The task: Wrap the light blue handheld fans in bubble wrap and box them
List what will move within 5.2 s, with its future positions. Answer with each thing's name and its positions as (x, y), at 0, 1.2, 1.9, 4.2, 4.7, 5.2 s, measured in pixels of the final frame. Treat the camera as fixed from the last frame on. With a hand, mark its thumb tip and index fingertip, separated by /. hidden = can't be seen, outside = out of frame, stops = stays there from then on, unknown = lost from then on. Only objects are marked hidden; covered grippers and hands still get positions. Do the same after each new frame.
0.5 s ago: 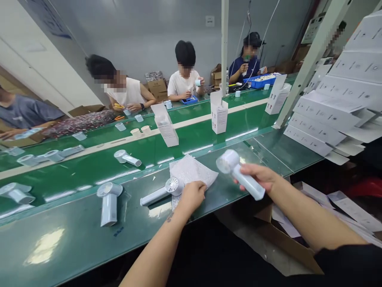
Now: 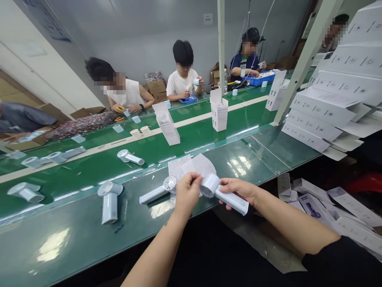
light blue handheld fan: (223, 194) (236, 198) (236, 201) (226, 127) (229, 134) (185, 121)
bubble wrap bag: (199, 168) (222, 165) (221, 167) (227, 129) (223, 130) (178, 120)
white product box: hidden hidden hidden hidden outside (286, 101)
left hand: (199, 179)/(200, 182) (216, 183)/(221, 183) (212, 185)/(213, 183) (205, 116)/(195, 107) (229, 124)/(216, 114) (171, 110)/(165, 112)
right hand: (220, 191)/(215, 186) (233, 195)/(228, 181) (234, 194)/(232, 186) (213, 97)/(223, 95) (326, 27)/(327, 44) unknown

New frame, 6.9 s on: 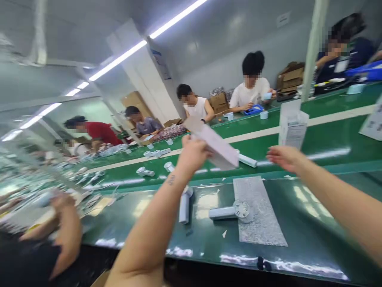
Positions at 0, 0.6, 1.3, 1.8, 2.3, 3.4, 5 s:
white product box: (214, 145) (199, 147) (221, 159) stops
light blue handheld fan: (245, 159) (248, 155) (296, 240) outside (308, 277) outside (294, 159)
bubble wrap bag: (258, 211) (258, 211) (258, 211) (255, 204) (266, 208) (283, 212) (285, 161)
light blue handheld fan: (232, 212) (232, 212) (221, 199) (207, 205) stops
left hand: (211, 155)/(209, 156) (201, 151)/(200, 148) (219, 208)/(216, 204) (257, 235)/(258, 237) (256, 222)/(257, 227) (271, 233)/(271, 231) (271, 147)/(264, 150)
right hand: (269, 144)/(268, 148) (246, 158)/(249, 155) (289, 227)/(279, 225) (337, 272)/(319, 259) (298, 260)/(280, 243) (324, 260)/(314, 243) (297, 141)/(300, 140)

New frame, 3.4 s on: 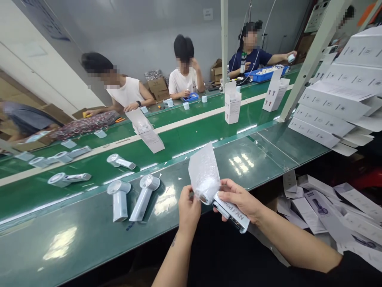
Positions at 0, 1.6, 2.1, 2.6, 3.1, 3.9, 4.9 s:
light blue handheld fan: (226, 207) (198, 128) (206, 126) (213, 125) (192, 122) hidden hidden
bubble wrap bag: (204, 173) (199, 134) (199, 132) (200, 129) (184, 124) (199, 150) hidden
white product box: hidden hidden hidden hidden (213, 160) (201, 150) (138, 161)
light blue handheld fan: (121, 162) (121, 162) (121, 162) (121, 162) (121, 162) (121, 162) (97, 156)
left hand: (197, 191)/(197, 190) (183, 123)/(180, 126) unknown
right hand: (219, 190)/(218, 184) (203, 117)/(204, 116) unknown

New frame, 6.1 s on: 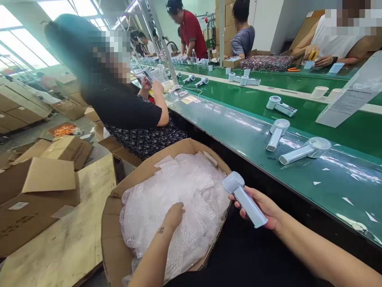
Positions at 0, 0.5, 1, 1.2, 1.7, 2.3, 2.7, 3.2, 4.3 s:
light blue handheld fan: (244, 199) (232, 199) (239, 195) (240, 197) (246, 198) (229, 195) (241, 197) (248, 209) (255, 219)
bubble wrap bag: hidden hidden hidden hidden hidden (201, 178) (216, 168) (230, 184) (236, 187)
left hand: (183, 213)/(185, 210) (189, 204)/(192, 204) (184, 182)/(183, 183) (179, 178)/(177, 177) unknown
right hand: (241, 189)/(233, 191) (232, 193)/(225, 193) (238, 189)/(233, 189) (239, 190)/(234, 190) (244, 193)/(242, 191) (227, 191)/(222, 186) (239, 193)/(231, 185) (241, 202)/(236, 186) (247, 212)/(245, 197)

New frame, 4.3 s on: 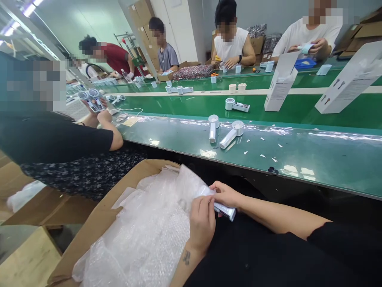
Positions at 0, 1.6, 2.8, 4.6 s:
light blue handheld fan: (216, 204) outside (368, 72) hidden
bubble wrap bag: (192, 187) outside (365, 68) (284, 104)
left hand: (213, 200)/(216, 196) outside/(373, 125) (379, 53)/(342, 60) (282, 117)/(278, 113)
right hand: (210, 202)/(207, 190) outside unknown

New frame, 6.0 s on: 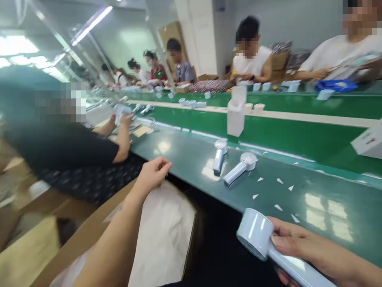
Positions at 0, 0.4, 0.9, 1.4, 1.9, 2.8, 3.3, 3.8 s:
light blue handheld fan: (278, 251) (195, 259) (194, 268) (186, 275) (193, 266) (193, 264) (192, 266) outside
left hand: (174, 171)/(173, 173) (168, 269)/(169, 258) (174, 271)/(177, 266) (165, 258)/(169, 255) (155, 261)/(157, 256) (173, 264)/(168, 248) (161, 268)/(161, 258) (169, 263)/(174, 261)
right hand: (272, 240)/(254, 234) (197, 236)/(194, 243) (195, 243)/(193, 250) (190, 249)/(187, 251) (196, 241)/(191, 245) (195, 242)/(192, 246) (194, 245)/(191, 250) (174, 280)/(172, 261)

